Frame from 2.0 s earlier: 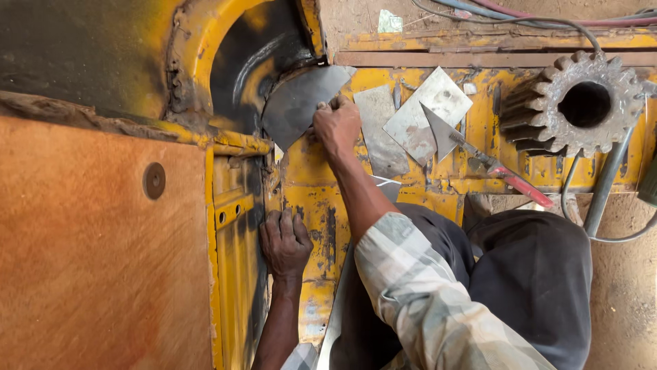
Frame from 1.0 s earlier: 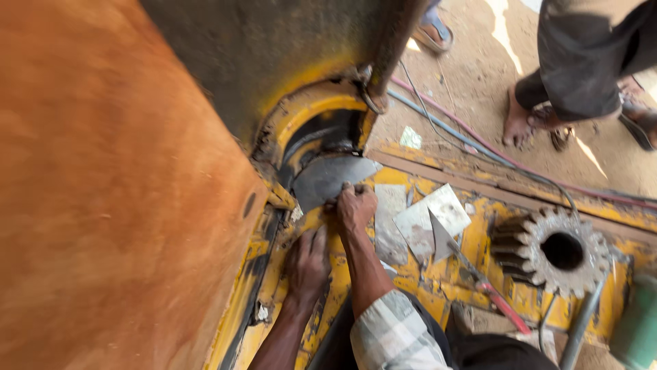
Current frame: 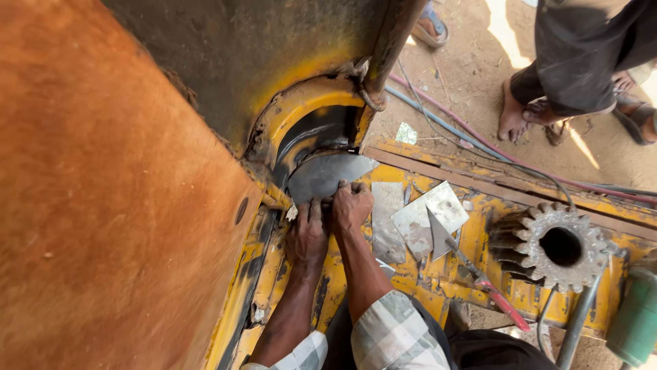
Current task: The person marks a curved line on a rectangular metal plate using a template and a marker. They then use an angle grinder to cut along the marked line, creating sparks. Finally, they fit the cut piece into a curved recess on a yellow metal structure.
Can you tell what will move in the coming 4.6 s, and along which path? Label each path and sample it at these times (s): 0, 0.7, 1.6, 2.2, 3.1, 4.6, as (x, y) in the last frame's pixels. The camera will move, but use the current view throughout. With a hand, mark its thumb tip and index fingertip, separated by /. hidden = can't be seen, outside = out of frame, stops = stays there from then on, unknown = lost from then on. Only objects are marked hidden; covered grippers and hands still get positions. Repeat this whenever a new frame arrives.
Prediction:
red-handled tin snips: (485, 284) (485, 284) (485, 284) (485, 284) (485, 284) (483, 302)
left hand: (318, 216)/(316, 197) (321, 213)/(316, 198) (321, 210)/(318, 196) (323, 204)/(317, 196) (323, 206)/(320, 195) (328, 195)/(317, 197)
right hand: (345, 178)/(342, 187) (339, 179)/(345, 186) (342, 175)/(349, 183) (378, 153)/(383, 149) (356, 197)/(354, 199) (476, 309)/(468, 288)

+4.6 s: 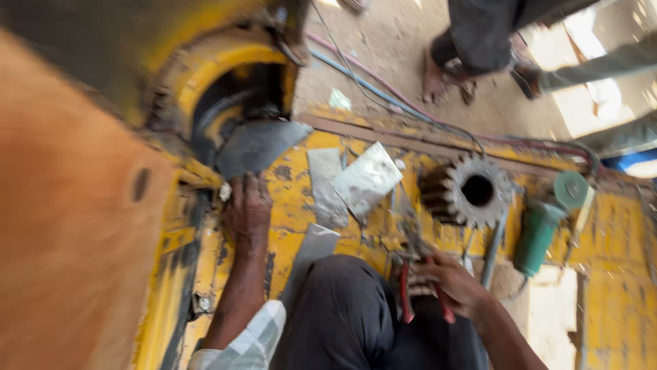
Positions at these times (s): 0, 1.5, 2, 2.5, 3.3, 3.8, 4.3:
red-handled tin snips: (419, 262) (380, 249) (349, 242) stops
right hand: (415, 269)/(408, 251) (406, 227)/(410, 218) (364, 177)/(369, 170) (306, 128)/(302, 123) (300, 126)/(303, 120) (298, 127)/(303, 125) (308, 156)/(310, 152)

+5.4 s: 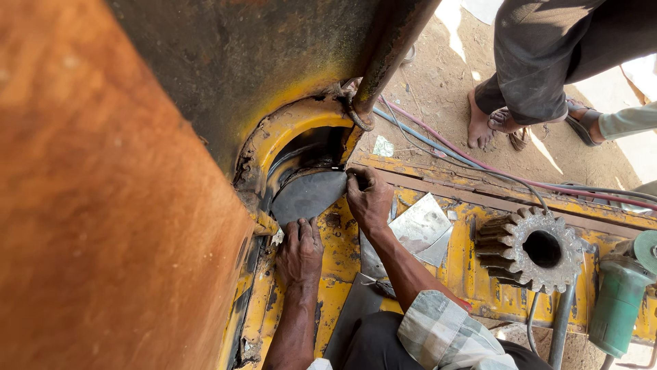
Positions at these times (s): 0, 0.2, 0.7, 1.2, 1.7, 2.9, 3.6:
curved grey sheet metal piece: (310, 195) (310, 196) (315, 191) (317, 192) (412, 238) (493, 244) (481, 262)
green angle grinder: (622, 296) (622, 296) (622, 296) (622, 296) (622, 296) outside outside
left hand: (313, 222)/(301, 220) (313, 223)/(302, 221) (315, 220)/(304, 220) (315, 216)/(308, 217) (404, 265)/(397, 257) (489, 258)/(483, 259) (482, 277)/(478, 278)
right hand: (350, 174)/(351, 171) (350, 174)/(352, 170) (353, 193)/(359, 189) (332, 193)/(333, 202) (428, 251)/(425, 257) outside/(594, 366) outside/(551, 369)

